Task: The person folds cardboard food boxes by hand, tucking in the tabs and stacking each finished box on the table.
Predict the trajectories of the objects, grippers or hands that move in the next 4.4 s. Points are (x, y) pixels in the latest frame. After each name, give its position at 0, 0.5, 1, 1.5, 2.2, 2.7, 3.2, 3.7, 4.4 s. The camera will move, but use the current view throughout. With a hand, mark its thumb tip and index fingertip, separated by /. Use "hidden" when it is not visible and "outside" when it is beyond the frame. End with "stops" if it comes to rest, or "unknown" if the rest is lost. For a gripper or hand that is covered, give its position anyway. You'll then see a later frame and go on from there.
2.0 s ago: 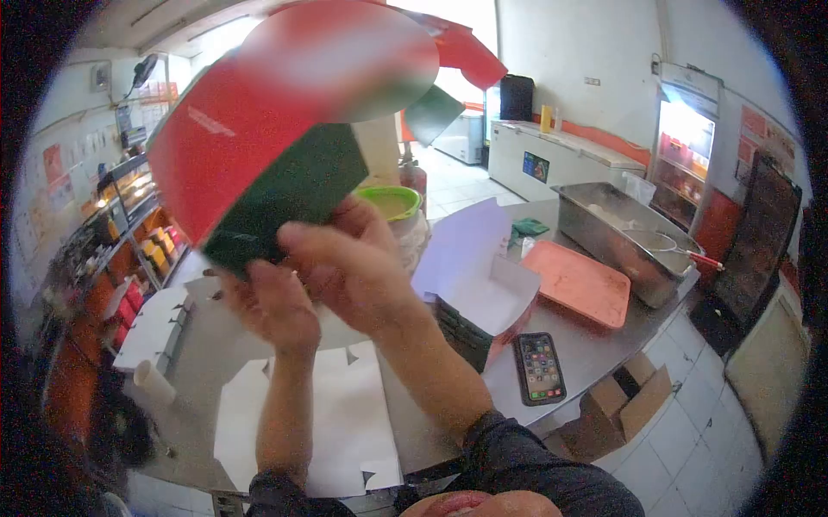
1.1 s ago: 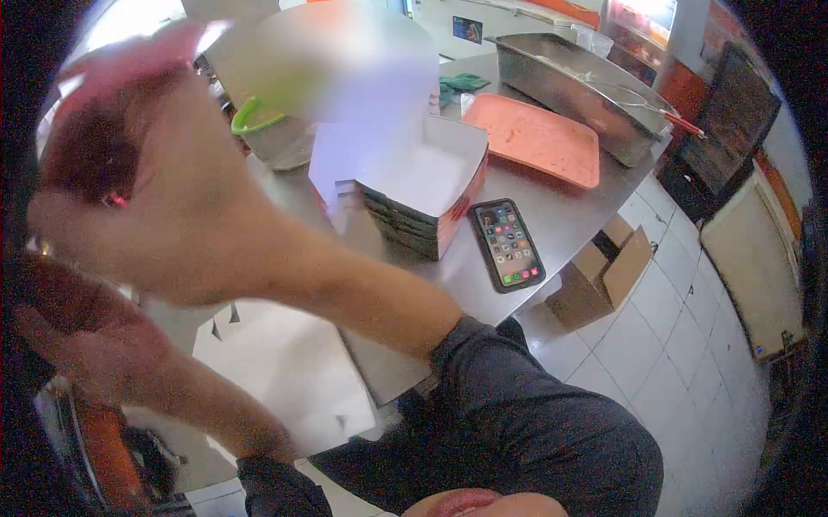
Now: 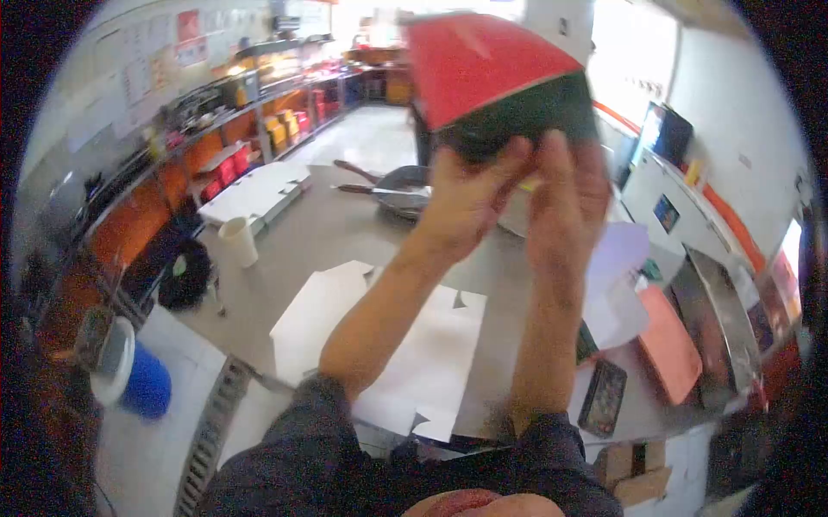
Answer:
red and green cardboard food box: (498, 84) (542, 95) (484, 99) (381, 120) (403, 119) (425, 108) (437, 106) (454, 109) (501, 124)
left hand: (523, 147)/(516, 118) (505, 150)/(483, 110) (439, 122)/(452, 141) (421, 125)/(443, 101) (404, 104)/(414, 87) (425, 106)/(414, 81) (442, 117)/(417, 77) (451, 116)/(433, 84) (460, 121)/(465, 116)
right hand: (558, 134)/(563, 105) (547, 144)/(583, 113) (547, 156)/(560, 149) (517, 175)/(514, 123) (521, 137)/(529, 105) (533, 137)/(509, 134) (571, 143)/(538, 124) (520, 132)/(516, 139) (531, 133)/(527, 124)

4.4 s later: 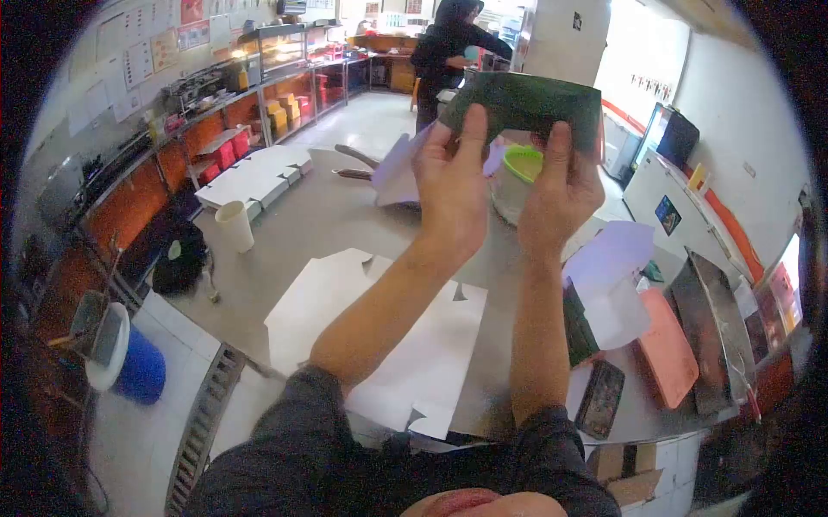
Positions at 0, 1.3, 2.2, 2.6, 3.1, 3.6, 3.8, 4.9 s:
red and green cardboard food box: (517, 114) (670, 248) (559, 300) (563, 303) (570, 292) (561, 301) stops
red and green cardboard food box: (395, 346) (395, 346) (395, 346) (395, 346) (395, 346) (395, 346) (386, 354) (315, 383)
stack of nested cardboard food boxes: (602, 310) (608, 346) (530, 391) (532, 384) (539, 373) (535, 364) stops
left hand: (474, 108)/(479, 103) (603, 343)/(612, 330) (525, 377)/(534, 371) (517, 301)/(516, 283) (521, 320)/(530, 295) (352, 416)/(380, 363) (353, 384)/(362, 366) (343, 491)/(345, 479)
right hand: (550, 126)/(544, 116) (662, 281)/(656, 270) (549, 372)/(570, 360) (556, 334)/(568, 334) (527, 325)/(531, 321) (475, 438)/(473, 416) (440, 434)/(443, 394) (377, 428)/(368, 413)

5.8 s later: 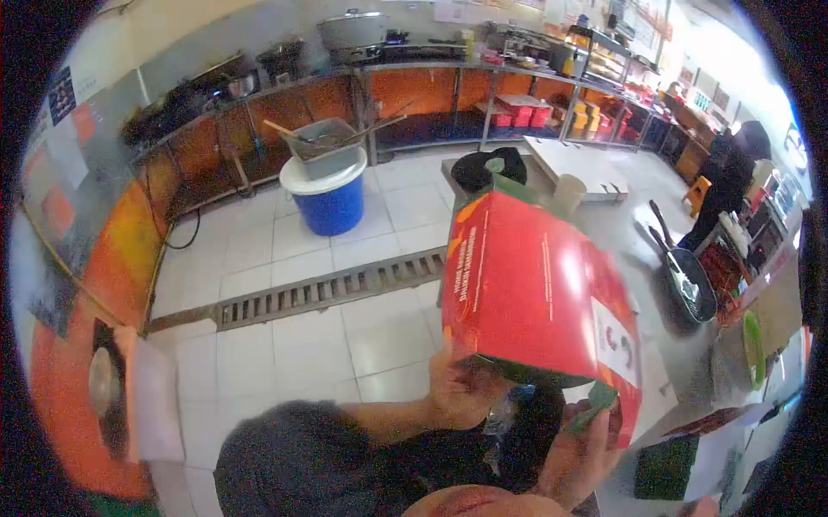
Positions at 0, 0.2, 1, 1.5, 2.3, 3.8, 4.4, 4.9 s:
red and green cardboard food box: (537, 297) (541, 321) (587, 380) (615, 400) (605, 401) (651, 406) (662, 467) hidden
left hand: (516, 378)/(509, 337) (537, 392)/(532, 359) (514, 400)/(508, 343) (545, 379)/(551, 345) (574, 430)/(591, 404) (564, 408)/(573, 401) (621, 515)/(639, 505) (675, 474)/(695, 467)
right hand: (607, 416)/(617, 390) (561, 412)/(590, 397) (559, 401)/(618, 397) (600, 437)/(610, 422) (595, 473)/(607, 447) (572, 439)/(589, 435) (657, 500)/outside unknown

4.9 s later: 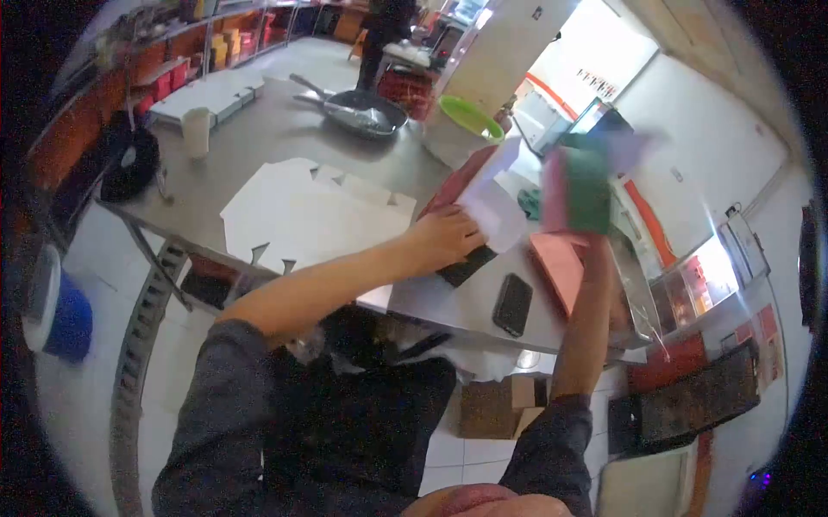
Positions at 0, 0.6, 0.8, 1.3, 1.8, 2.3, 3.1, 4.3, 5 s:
red and green cardboard food box: (582, 184) (470, 209) (477, 214) (491, 224) (499, 205) (465, 183) (466, 215) (490, 200) (490, 200)
stack of nested cardboard food boxes: (466, 262) (466, 262) (466, 262) (441, 291) (483, 262) (435, 261) (452, 277) (473, 255) (473, 255)
left hand: (472, 250)/(483, 231) (444, 271)/(454, 268) (442, 269)/(455, 266) (457, 287)/(467, 269) (490, 268)/(492, 229) (383, 196)/(379, 172) (458, 246)/(442, 235) (301, 289)/(323, 239) (308, 249)/(311, 243)
right hand: (553, 215)/(555, 198) (494, 219)/(513, 199) (501, 249)/(506, 233) (474, 272)/(490, 265) (453, 234)/(456, 230) (489, 260)/(494, 258) (502, 208)/(499, 198) (416, 284)/(425, 274) (388, 308)/(380, 280)

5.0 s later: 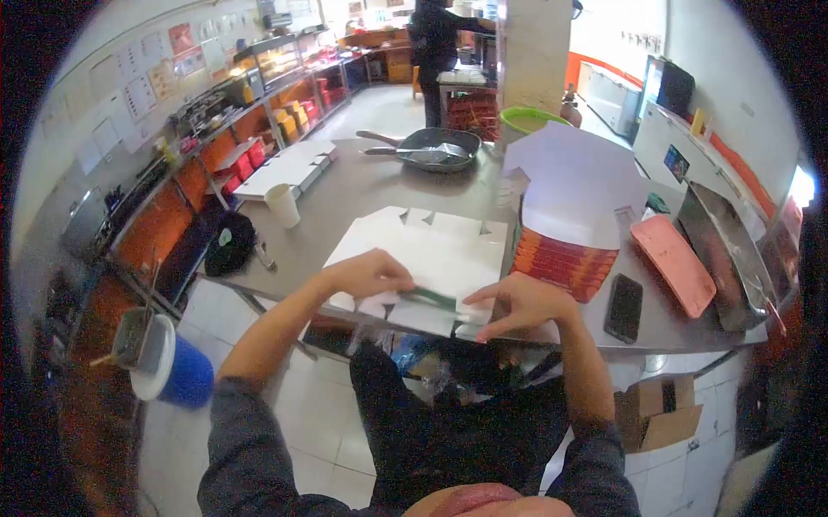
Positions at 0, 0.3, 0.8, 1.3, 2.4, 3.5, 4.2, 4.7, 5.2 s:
red and green cardboard food box: (417, 265) (397, 222) (404, 252) (372, 163) (330, 268) (435, 280) (376, 303) (449, 222) (415, 249)
left hand: (405, 292)/(409, 285) (378, 219)/(378, 214) (398, 279)/(397, 275) (452, 373)/(453, 338) (394, 339)/(379, 315) (375, 333)/(355, 308) (406, 319)/(381, 282) (410, 311)/(383, 280) (403, 325)/(382, 304)
right hand: (487, 335)/(478, 309) (472, 261)/(475, 238) (443, 270)/(451, 260) (442, 242)/(451, 209) (410, 341)/(410, 327) (467, 306)/(471, 283) (466, 320)/(476, 281) (487, 308)/(482, 302) (464, 331)/(467, 324)

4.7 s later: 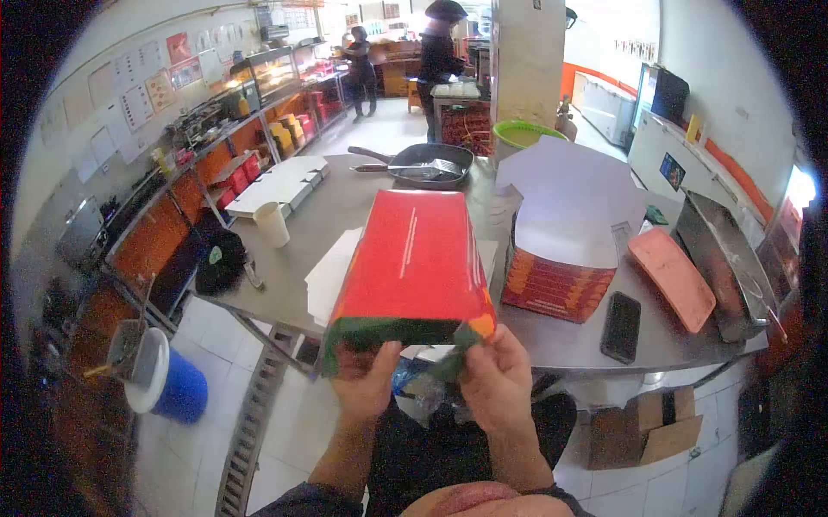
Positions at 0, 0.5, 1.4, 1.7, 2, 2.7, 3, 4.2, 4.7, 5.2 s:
red and green cardboard food box: (411, 271) (398, 285) (425, 303) (426, 294) (427, 294) (409, 304) (413, 312) (411, 329) stops
left hand: (394, 341)/(365, 309) (388, 353)/(367, 331) (430, 360)/(418, 347) (416, 347)/(398, 331) (402, 345)/(381, 327) (418, 352)/(408, 335) (446, 371)/(441, 353) (436, 377)/(429, 357) (402, 363)/(375, 345) (441, 370)/(437, 359)
right hand: (473, 339)/(468, 333) (451, 360)/(453, 352) (454, 364)/(456, 358) (460, 363)/(464, 357) (467, 366)/(475, 360) (487, 354)/(478, 337) (475, 356)/(485, 340) (447, 369)/(454, 351) (438, 376)/(443, 355) (457, 365)/(455, 357)

